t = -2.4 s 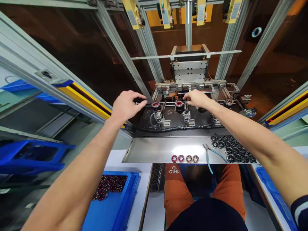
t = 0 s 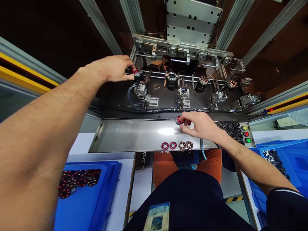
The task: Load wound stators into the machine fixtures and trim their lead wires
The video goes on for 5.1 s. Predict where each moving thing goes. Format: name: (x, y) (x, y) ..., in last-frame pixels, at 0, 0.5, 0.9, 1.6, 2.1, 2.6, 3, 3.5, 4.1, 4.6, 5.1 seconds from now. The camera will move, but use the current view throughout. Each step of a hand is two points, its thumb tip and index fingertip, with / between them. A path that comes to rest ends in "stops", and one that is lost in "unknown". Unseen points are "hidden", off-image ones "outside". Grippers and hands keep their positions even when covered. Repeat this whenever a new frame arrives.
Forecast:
red-wound stator: (135, 71) (136, 68) (161, 122) (162, 136) stops
red-wound stator: (180, 120) (177, 129) (175, 134) (173, 138) stops
copper-wound stator: (204, 80) (204, 80) (204, 80) (204, 80) (202, 81) (198, 81) (198, 81) (202, 78) (195, 121) (179, 134) (182, 136)
copper-wound stator: (232, 83) (232, 83) (232, 83) (232, 83) (226, 85) (224, 86) (223, 85) (224, 85) (225, 85) (221, 112) (191, 138)
left hand: (140, 75)/(134, 70) (140, 67)/(132, 67) (163, 126)/(159, 126) (206, 104)/(200, 101) (204, 86)/(200, 81) (198, 86)/(195, 81) (198, 84)/(196, 82) (203, 80)/(200, 78) (198, 126)/(196, 125) (184, 136)/(181, 136) (193, 138)/(190, 135)
right hand: (182, 127)/(181, 125) (178, 132)/(177, 133) (179, 136)/(175, 137) (239, 84)/(235, 79) (226, 91)/(227, 85) (222, 85)/(227, 85) (223, 88)/(225, 85) (222, 90)/(225, 84) (222, 88)/(228, 84) (225, 114)/(224, 113) (212, 128)/(211, 128)

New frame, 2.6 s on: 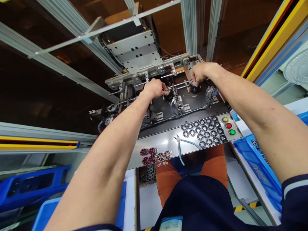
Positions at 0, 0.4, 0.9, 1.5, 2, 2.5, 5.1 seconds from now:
copper-wound stator: (167, 90) (166, 90) (165, 86) (151, 133) (158, 146) stops
copper-wound stator: (194, 82) (193, 82) (193, 81) (194, 81) (172, 117) (167, 146) (167, 146)
bare black and steel stator core: hidden hidden hidden hidden hidden (189, 125) (201, 77)
left hand: (167, 94)/(165, 90) (166, 93)/(166, 91) (166, 89)/(165, 87) (154, 137)/(154, 136) (162, 146)/(161, 146) (160, 148)/(160, 145) unknown
right hand: (192, 83)/(198, 80) (195, 84)/(196, 81) (194, 87)/(195, 80) (193, 85)/(196, 79) (175, 117)/(174, 117) (182, 132)/(183, 131) (196, 79)/(195, 77)

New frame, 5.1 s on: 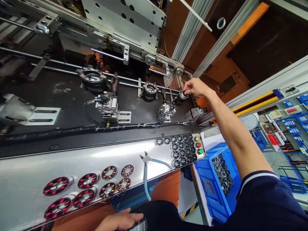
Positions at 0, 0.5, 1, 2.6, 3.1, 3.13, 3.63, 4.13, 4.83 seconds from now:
bare black and steel stator core: hidden hidden outside (148, 87) (150, 87) (150, 86) (151, 91) stops
bare black and steel stator core: hidden hidden hidden hidden hidden hidden (167, 153) (170, 141) (207, 216)
bare black and steel stator core: hidden hidden hidden hidden hidden hidden (159, 154) (160, 143) (164, 148)

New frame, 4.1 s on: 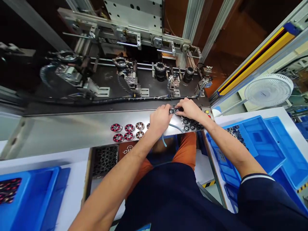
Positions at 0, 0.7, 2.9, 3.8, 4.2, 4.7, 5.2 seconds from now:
bare black and steel stator core: (179, 110) (179, 113) (119, 60) (115, 59) stops
bare black and steel stator core: (171, 111) (173, 111) hidden outside (61, 47) (63, 51) (63, 50)
left hand: (172, 115)/(170, 110) (175, 115)/(177, 109) unknown
right hand: (176, 113)/(176, 109) (179, 120)/(177, 107) (127, 59)/(122, 61) outside (64, 47)/(59, 41) (63, 51)/(62, 43) (78, 48)/(62, 51)

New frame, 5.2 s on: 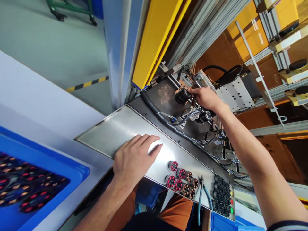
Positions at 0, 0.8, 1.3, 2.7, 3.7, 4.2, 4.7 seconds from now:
red-wound stator: (174, 166) (174, 166) (174, 166) (174, 166) outside outside outside
bare black and steel stator core: (208, 115) (208, 115) hidden (213, 122) hidden hidden hidden
left hand: (157, 142)/(157, 140) (157, 142)/(155, 140) (158, 143)/(154, 141) (166, 173)/(166, 159) unknown
right hand: (195, 97)/(184, 90) (206, 109)/(202, 92) unknown

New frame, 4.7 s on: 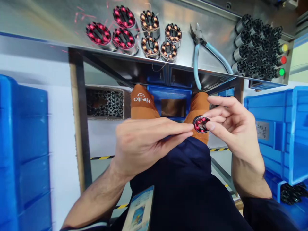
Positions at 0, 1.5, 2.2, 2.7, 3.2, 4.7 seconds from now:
red-wound stator: (201, 124) (193, 107) (195, 114) (195, 120) (189, 119) (187, 136)
left hand: (190, 134)/(197, 127) (199, 108)/(206, 94) (204, 119)/(203, 98) (199, 123)/(207, 104) (193, 120)/(194, 111) (199, 141)/(198, 134)
right hand: (203, 125)/(209, 101) (192, 112)/(204, 114) (197, 125)/(206, 105) (200, 119)/(206, 114) (198, 119)/(199, 111) (200, 141)/(197, 143)

